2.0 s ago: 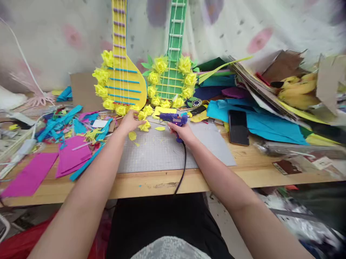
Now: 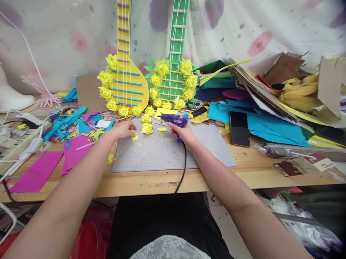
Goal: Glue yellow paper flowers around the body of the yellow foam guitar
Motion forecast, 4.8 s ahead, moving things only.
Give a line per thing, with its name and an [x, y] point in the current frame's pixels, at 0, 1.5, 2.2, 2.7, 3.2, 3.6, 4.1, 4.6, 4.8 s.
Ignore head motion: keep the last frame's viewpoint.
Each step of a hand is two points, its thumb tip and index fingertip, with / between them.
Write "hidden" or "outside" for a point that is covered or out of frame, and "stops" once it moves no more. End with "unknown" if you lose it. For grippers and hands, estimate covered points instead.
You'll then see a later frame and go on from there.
purple hot glue gun: [175, 120] [166, 127] [169, 125] [176, 119] stops
yellow paper petal: hidden [143, 127] [146, 127] [136, 120] [142, 121] [143, 123] hidden hidden hidden
right hand: [168, 123]/[172, 130] [158, 132]/[160, 132] [160, 129]/[166, 134] [169, 121]/[173, 129] stops

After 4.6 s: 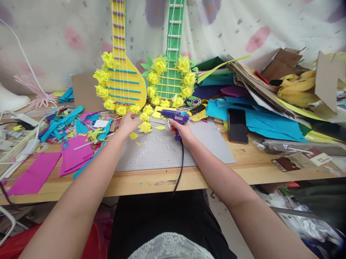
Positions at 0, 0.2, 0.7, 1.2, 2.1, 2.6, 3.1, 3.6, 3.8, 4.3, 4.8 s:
purple hot glue gun: [176, 117] [176, 116] [176, 116] [175, 117] [179, 117] [177, 116] [175, 117] [175, 117] [175, 117] [174, 117] [170, 122]
yellow paper petal: hidden hidden hidden hidden hidden hidden [133, 134] [134, 132] [134, 129] [129, 122] [146, 119]
left hand: [144, 122]/[138, 117] [147, 125]/[143, 117] [149, 127]/[145, 118] [149, 126]/[144, 120] [136, 116]/[137, 123] [127, 116]/[126, 117] [135, 136]/[133, 132] [133, 131]/[129, 132] [132, 129]/[129, 131] [127, 123]/[127, 124] [143, 121]/[142, 121]
right hand: [168, 119]/[172, 128] [169, 119]/[172, 127] [169, 118]/[172, 127] [168, 119]/[171, 127] [170, 121]/[173, 126] [169, 120]/[171, 124] [168, 120]/[171, 125] [168, 121]/[171, 127] [168, 121]/[169, 126] [167, 121]/[169, 127] [162, 125]/[168, 132]

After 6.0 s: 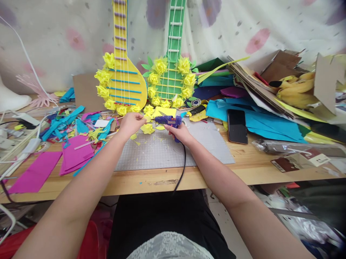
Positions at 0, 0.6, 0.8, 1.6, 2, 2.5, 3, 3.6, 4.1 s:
purple hot glue gun: [170, 121] [170, 121] [171, 121] [181, 115] stops
left hand: [146, 122]/[145, 123] [147, 122]/[147, 123] [146, 123]/[147, 123] [148, 119]/[146, 119] [143, 116]/[142, 117] [144, 117]/[140, 117] unknown
right hand: [163, 126]/[168, 129] [162, 125]/[168, 131] [164, 124]/[168, 130] [178, 113]/[175, 120] stops

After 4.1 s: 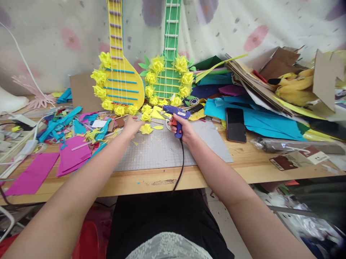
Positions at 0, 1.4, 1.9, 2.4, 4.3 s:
purple hot glue gun: [177, 114] [176, 115] [168, 121] [167, 121] [173, 117]
yellow paper petal: hidden [132, 131] [142, 119] [145, 120] [137, 117]
left hand: [145, 125]/[138, 119] [133, 133]/[129, 131] [141, 121]/[139, 123] [144, 123]/[143, 125] [137, 122]/[134, 114]
right hand: [173, 113]/[172, 120] [169, 116]/[169, 122] [160, 125]/[164, 128] [160, 125]/[165, 129] [165, 120]/[169, 126]

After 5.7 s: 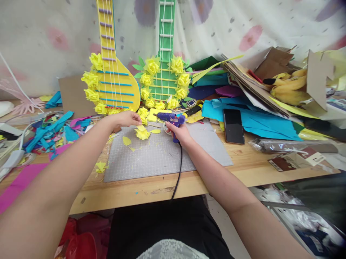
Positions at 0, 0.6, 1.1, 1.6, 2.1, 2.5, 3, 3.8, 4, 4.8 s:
left hand: [143, 125]/[140, 125] [143, 128]/[141, 127] [143, 132]/[143, 127] [144, 131]/[139, 131] [136, 138]/[147, 128] [147, 140]/[143, 118] [137, 133]/[138, 122] [133, 127]/[132, 123] [127, 135]/[126, 132] [128, 142]/[127, 137]

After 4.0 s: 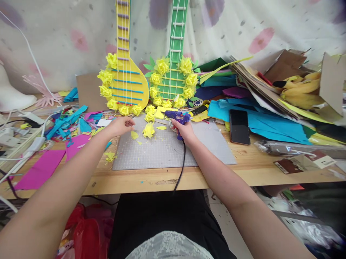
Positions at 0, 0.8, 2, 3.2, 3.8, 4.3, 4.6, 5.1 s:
purple hot glue gun: [178, 117] [178, 117] [172, 121] [171, 123] [175, 119] stops
yellow paper petal: [134, 135] [135, 135] [148, 120] [150, 123] [148, 122] [142, 122] [140, 120] [143, 124]
left hand: [135, 129]/[134, 126] [135, 136]/[135, 132] [149, 123]/[145, 125] [147, 124]/[146, 126] [147, 125]/[146, 124] [144, 126]/[143, 122] [145, 122]/[140, 121] [147, 120]/[140, 121]
right hand: [171, 119]/[174, 125] [171, 119]/[174, 125] [164, 125]/[169, 130] [163, 127]/[167, 131] [167, 122]/[172, 128] unknown

